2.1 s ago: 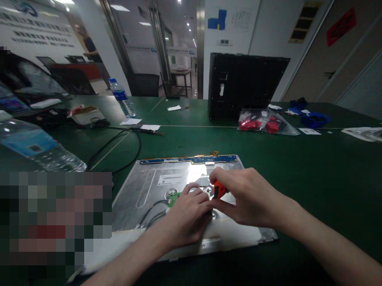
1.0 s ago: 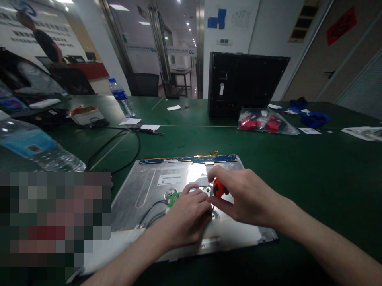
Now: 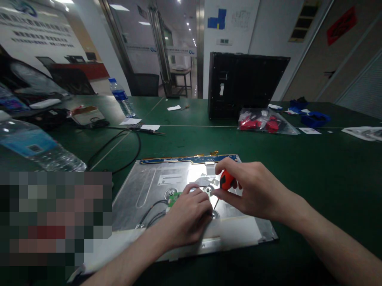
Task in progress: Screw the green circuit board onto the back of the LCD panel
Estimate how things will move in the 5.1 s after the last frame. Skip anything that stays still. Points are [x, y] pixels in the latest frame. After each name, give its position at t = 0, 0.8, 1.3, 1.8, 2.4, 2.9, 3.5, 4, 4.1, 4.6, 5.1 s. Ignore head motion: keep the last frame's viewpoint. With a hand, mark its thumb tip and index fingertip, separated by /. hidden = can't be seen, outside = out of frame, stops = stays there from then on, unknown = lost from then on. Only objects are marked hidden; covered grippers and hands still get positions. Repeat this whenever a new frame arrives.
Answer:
orange and black screwdriver: [224, 184] [248, 180] [314, 248] [271, 193] [292, 196] [313, 200] [305, 227] [312, 219] [320, 214] [298, 174] [284, 181]
silver LCD panel: [182, 208] [182, 208] [196, 206] [233, 203] [264, 197] [270, 189] [271, 190] [272, 190] [273, 190] [286, 186] [294, 187]
left hand: [208, 216]/[210, 219] [152, 198]/[155, 183] [149, 213]/[155, 193] [195, 225]/[192, 191] [238, 220]/[223, 186] [248, 210]/[232, 180] [248, 209]/[232, 179] [249, 209]/[233, 179] [249, 209]/[233, 179] [252, 195]/[246, 178] [256, 217]/[240, 178]
right hand: [218, 192]/[218, 178] [248, 182]/[242, 182] [245, 213]/[243, 198] [261, 187]/[262, 190] [285, 191]/[278, 189] [297, 195]/[293, 194] [293, 220]/[290, 213] [302, 213]/[297, 210] [308, 208]/[304, 205] [285, 172]/[285, 173] [280, 177]/[276, 179]

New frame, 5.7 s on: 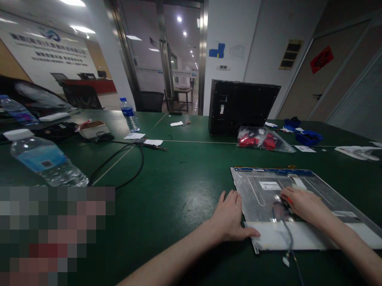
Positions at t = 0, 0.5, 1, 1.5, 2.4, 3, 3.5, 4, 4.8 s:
orange and black screwdriver: [289, 199] [311, 206] [319, 216] [290, 210] hidden hidden hidden outside [270, 209]
silver LCD panel: [296, 206] [300, 205] [302, 204] [306, 203] [351, 193] [334, 205] [270, 226] [229, 227] [197, 241]
left hand: [261, 239]/[246, 197] [266, 249]/[249, 191] unknown
right hand: [288, 197]/[281, 199] [295, 204]/[295, 206] [306, 214]/[302, 219] [275, 204]/[273, 203] [323, 202]/[329, 214] [290, 214]/[293, 222] outside/[205, 250] outside [256, 210]/[252, 203]

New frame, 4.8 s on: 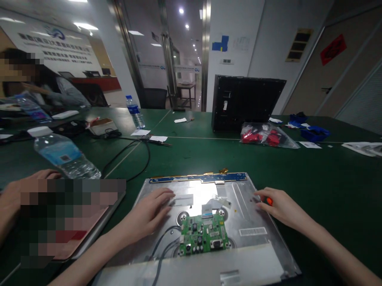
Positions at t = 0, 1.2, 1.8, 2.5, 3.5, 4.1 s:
orange and black screwdriver: [270, 202] [235, 200] [196, 197] [273, 215] hidden [279, 228]
silver LCD panel: [200, 229] [188, 226] stops
green circuit board: [204, 234] [204, 234] [204, 234] [202, 233] [202, 218] [203, 234]
left hand: [169, 208]/[176, 200] [171, 221]/[174, 227] [184, 204]/[187, 206] [175, 223]/[181, 221] [176, 222]/[185, 219] [178, 243]/[182, 219]
right hand: [256, 203]/[252, 196] [231, 200]/[227, 204] [193, 201]/[190, 201] [237, 232]/[223, 225] [231, 220]/[221, 216] [236, 242]/[223, 227]

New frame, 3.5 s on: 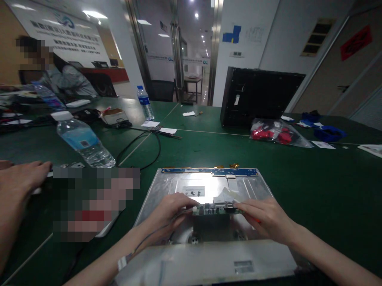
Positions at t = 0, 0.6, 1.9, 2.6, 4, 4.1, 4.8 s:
orange and black screwdriver: hidden [296, 223] [309, 230] [281, 198] [222, 160] stops
green circuit board: [216, 208] [217, 224] [221, 211] stops
left hand: [190, 211]/[198, 208] [193, 230]/[196, 208] [199, 233]/[202, 197] [199, 185]/[199, 182] [203, 198]/[202, 198] stops
right hand: [246, 212]/[235, 208] [249, 234]/[236, 219] [253, 215]/[248, 201] [272, 171]/[260, 167] [229, 146]/[226, 152] [225, 149]/[223, 154] [223, 151]/[222, 155]

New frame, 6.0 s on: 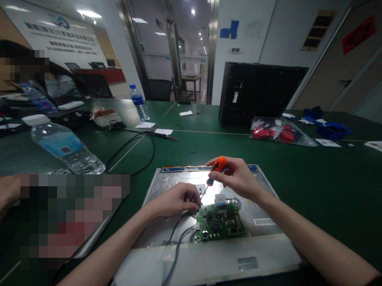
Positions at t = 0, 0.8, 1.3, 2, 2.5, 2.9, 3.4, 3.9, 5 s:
orange and black screwdriver: [214, 176] [204, 178] [204, 181] stops
right hand: [207, 175]/[206, 169] [198, 188]/[193, 169] [197, 189]/[192, 170] [196, 189]/[192, 171] [203, 190]/[190, 171] [198, 190]/[190, 172] [205, 189]/[192, 171] [198, 188]/[192, 170] [198, 190]/[191, 171]

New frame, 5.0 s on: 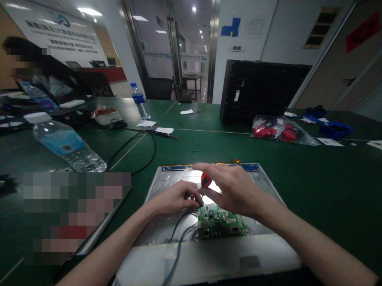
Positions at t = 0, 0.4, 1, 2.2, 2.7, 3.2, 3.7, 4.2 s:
right hand: [200, 189]/[193, 169] [207, 188]/[193, 168] [206, 188]/[195, 167] [205, 184]/[197, 165] [207, 185]/[195, 165] [209, 185]/[193, 164] [206, 186]/[193, 164] [204, 187]/[193, 166]

